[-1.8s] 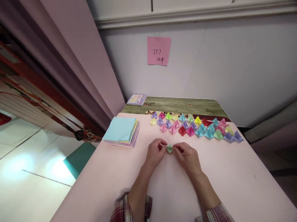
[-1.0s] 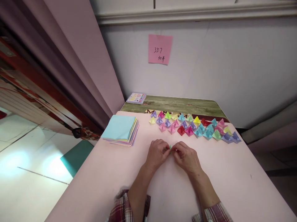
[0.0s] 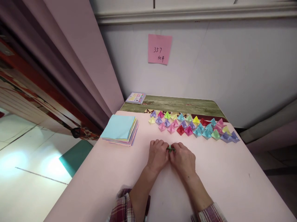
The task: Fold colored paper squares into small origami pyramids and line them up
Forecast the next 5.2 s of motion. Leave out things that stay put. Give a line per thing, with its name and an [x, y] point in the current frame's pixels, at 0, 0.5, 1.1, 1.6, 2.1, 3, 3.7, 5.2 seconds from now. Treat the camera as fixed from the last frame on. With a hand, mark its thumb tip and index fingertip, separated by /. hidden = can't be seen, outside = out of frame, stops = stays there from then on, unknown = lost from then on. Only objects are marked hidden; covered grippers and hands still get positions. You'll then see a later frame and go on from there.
small light green origami pyramid: [170, 148] [170, 149] [170, 151] [170, 151] [170, 151] [160, 142] [152, 125] [154, 127]
left hand: [167, 150]/[169, 150] [167, 150]/[170, 151] [165, 151]/[169, 150] [167, 151]/[169, 153] [166, 150]/[169, 152] [157, 143]/[159, 145] [153, 124]/[152, 127] [128, 142]/[123, 135]
right hand: [174, 150]/[173, 150] [174, 150]/[172, 151] [176, 151]/[173, 152] [175, 151]/[173, 152] [174, 150]/[173, 153] [180, 142]/[180, 139] [177, 142]/[176, 140] [189, 168]/[186, 163]

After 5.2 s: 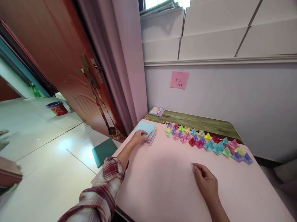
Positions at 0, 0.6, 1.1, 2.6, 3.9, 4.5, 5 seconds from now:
light blue paper square: [145, 128] [146, 130] [146, 130] [188, 166] [188, 160] stops
left hand: [150, 139]/[147, 135] [148, 141]/[148, 137] [147, 139]/[147, 138] [175, 174]/[181, 169] [185, 162]/[179, 150] [184, 165]/[181, 151] [184, 167]/[181, 153]
right hand: [195, 168]/[194, 166] [194, 169]/[192, 167] [194, 169]/[192, 167] [201, 175]/[194, 167] [191, 163]/[199, 159] [191, 163]/[198, 159] [189, 165]/[198, 162]

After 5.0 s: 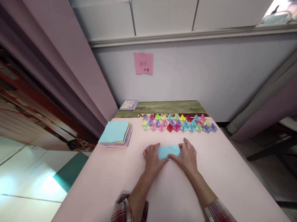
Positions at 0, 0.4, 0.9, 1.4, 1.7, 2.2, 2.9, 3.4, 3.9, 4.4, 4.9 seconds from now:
light blue paper square: [169, 152] [169, 151] [170, 143] [161, 147] [158, 148] [161, 145] [168, 149] [167, 150] [166, 154] [166, 150] [169, 150]
left hand: [166, 158]/[161, 145] [164, 152]/[152, 138] [167, 150]/[169, 148] [165, 150]/[166, 150] [163, 149]/[163, 152] [163, 148]/[168, 151] [165, 150]/[165, 152] [167, 152]/[166, 153] [167, 154]/[165, 146] [164, 151]/[164, 152] [165, 152]/[166, 148]
right hand: [170, 155]/[178, 148] [174, 150]/[177, 151] [173, 149]/[180, 140] [173, 150]/[175, 143] [172, 157]/[169, 150] [171, 151]/[173, 152] [168, 153]/[168, 155] [171, 152]/[171, 147] [172, 152]/[172, 149] [169, 152]/[168, 148] [170, 151]/[170, 149]

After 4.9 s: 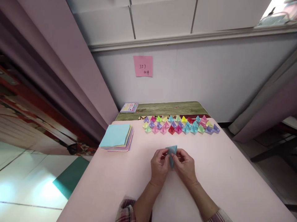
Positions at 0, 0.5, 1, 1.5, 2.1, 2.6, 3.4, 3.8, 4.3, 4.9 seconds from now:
light blue paper square: [172, 154] [171, 156] [171, 155] [172, 155] [168, 152] [167, 151] [166, 151] [167, 151] [168, 154] [166, 152]

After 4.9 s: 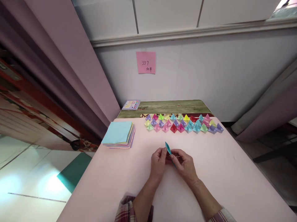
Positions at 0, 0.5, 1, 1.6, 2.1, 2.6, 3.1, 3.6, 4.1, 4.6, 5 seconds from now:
light blue paper square: [168, 150] [169, 150] [170, 151] [173, 154] [174, 158] [177, 155] [175, 156] [179, 158] [174, 164] [167, 156] [172, 154]
left hand: [167, 149]/[170, 153] [166, 149]/[170, 153] [168, 149]/[171, 152] [170, 151]/[171, 155] [171, 153]/[172, 156] [172, 154]/[170, 150] [172, 153]/[170, 148] [174, 154]/[174, 151] [171, 151]/[174, 153] [165, 148]/[165, 147] [169, 152]/[167, 147]
right hand: [172, 156]/[170, 152] [172, 156]/[170, 152] [173, 155]/[171, 151] [172, 152]/[172, 153] [174, 153]/[172, 151] [179, 149]/[176, 148] [175, 154]/[176, 149] [178, 155]/[176, 150] [178, 157]/[171, 153] [178, 154]/[175, 145] [177, 152]/[176, 150]

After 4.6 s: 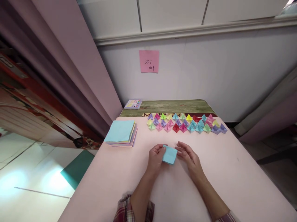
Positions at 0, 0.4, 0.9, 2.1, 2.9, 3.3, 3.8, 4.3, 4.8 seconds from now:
light blue paper square: [169, 155] [174, 153] [176, 152] [173, 156] [178, 157] [178, 159] [174, 156] [170, 152] [174, 157]
left hand: [167, 148]/[167, 146] [171, 151]/[170, 147] [171, 151]/[171, 149] [175, 154]/[170, 146] [179, 161]/[176, 158] [176, 157]/[173, 154] [174, 153]/[169, 153] [172, 151]/[167, 146] [174, 152]/[173, 154]
right hand: [181, 153]/[177, 145] [180, 152]/[178, 150] [181, 155]/[178, 148] [176, 153]/[177, 149] [180, 149]/[180, 154] [176, 153]/[177, 163] [176, 153]/[175, 163] [173, 156]/[175, 159] [176, 153]/[177, 157]

